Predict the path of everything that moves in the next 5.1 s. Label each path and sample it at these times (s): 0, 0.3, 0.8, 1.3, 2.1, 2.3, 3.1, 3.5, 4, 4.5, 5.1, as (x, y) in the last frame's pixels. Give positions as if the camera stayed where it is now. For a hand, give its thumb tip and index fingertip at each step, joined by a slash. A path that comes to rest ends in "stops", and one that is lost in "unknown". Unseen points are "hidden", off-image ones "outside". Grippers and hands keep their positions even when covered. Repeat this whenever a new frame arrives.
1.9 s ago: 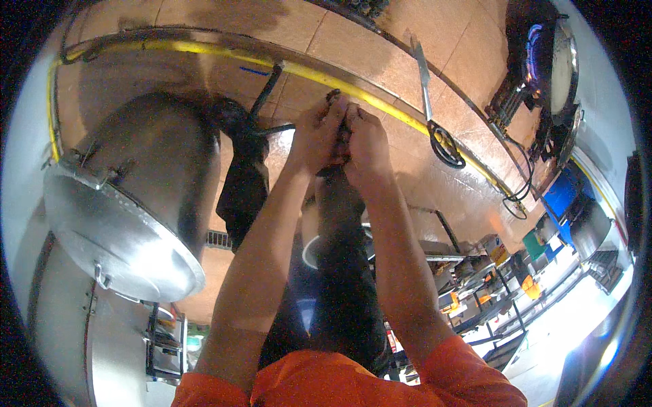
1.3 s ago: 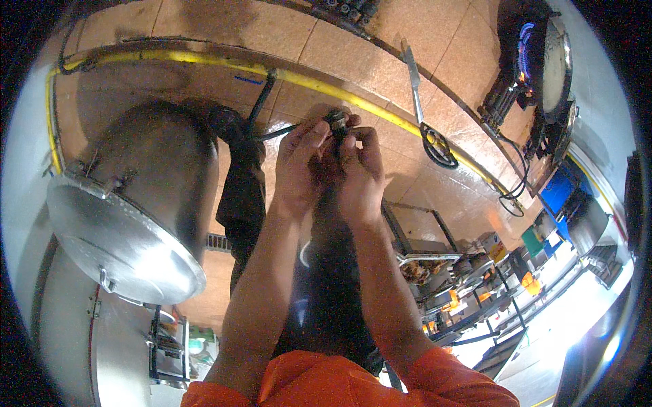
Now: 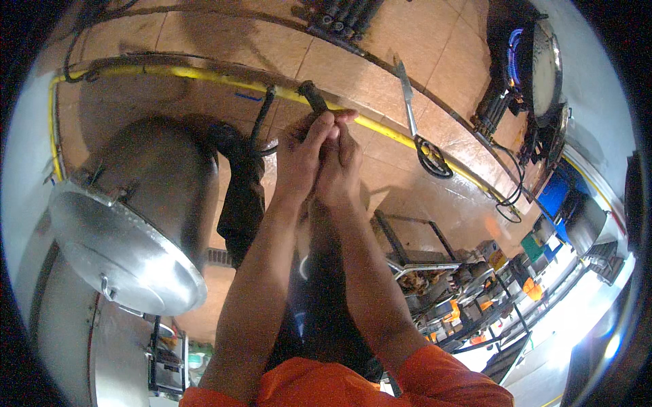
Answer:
black rubber gas hose: (269, 151) (272, 152) (332, 168) (307, 195) (246, 129) (243, 114) (257, 152) (264, 133) (295, 161) (276, 142) (280, 155)
left hand: (326, 114)/(339, 112) (344, 123)/(351, 117) (307, 151)/(307, 151) (263, 181)/(270, 181) (238, 151)/(235, 143) (241, 148)/(233, 137) (270, 166)/(268, 158) (254, 149)/(261, 146) (260, 161)/(267, 161) (229, 110)/(237, 105) (252, 96)/(242, 79)
right hand: (330, 126)/(318, 118) (350, 133)/(342, 118) (395, 155)/(376, 144) (395, 185)/(390, 186) (340, 139)/(340, 135) (334, 150)/(331, 145) (266, 131)/(267, 121) (348, 103)/(348, 104) (422, 108)/(420, 106) (317, 84)/(311, 67) (257, 95)/(260, 87)

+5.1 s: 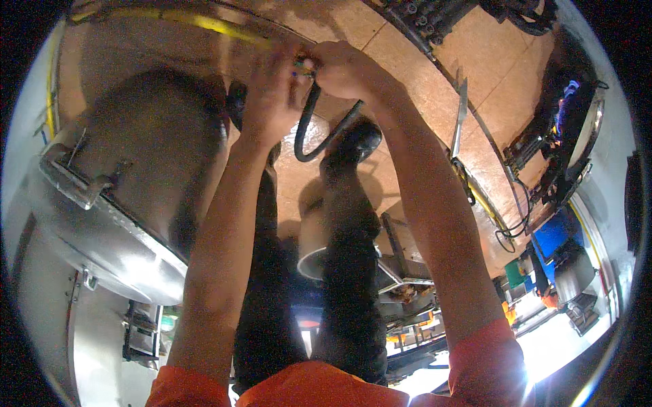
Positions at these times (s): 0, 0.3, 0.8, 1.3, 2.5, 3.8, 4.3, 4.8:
black rubber gas hose: (316, 154) (326, 147) (338, 163) (333, 154) (325, 173) (356, 114) (341, 124) (332, 122)
left hand: (294, 70)/(287, 46) (268, 87)/(260, 68) (296, 94)/(310, 94) (286, 79)/(286, 75) (310, 49)/(303, 44) (319, 98)/(315, 118) (319, 113)/(307, 136) (250, 124)/(261, 137)
right hand: (303, 72)/(306, 62) (322, 69)/(323, 55) (361, 133)/(367, 128) (334, 121)/(331, 113) (350, 103)/(354, 95) (312, 153)/(321, 133) (318, 197)/(329, 191) (392, 211)/(383, 203)

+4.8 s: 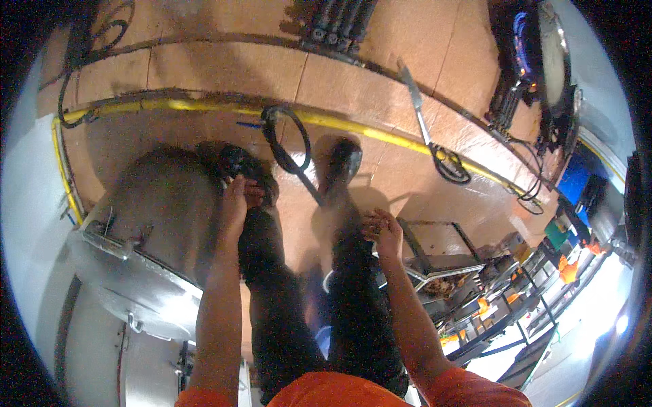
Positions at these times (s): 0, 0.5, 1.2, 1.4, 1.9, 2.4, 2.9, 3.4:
black cast-iron ring burner with inlet tubes: (341, 18) (341, 18) outside outside outside outside outside outside
left hand: (240, 175)/(253, 183) (245, 177)/(251, 182) (279, 62)/(272, 46) (317, 32)/(308, 40) outside/(333, 3) outside outside outside
right hand: (382, 216)/(373, 211) (446, 239)/(443, 231) (361, 28)/(356, 33) (358, 28)/(350, 36) outside outside outside/(356, 16) outside

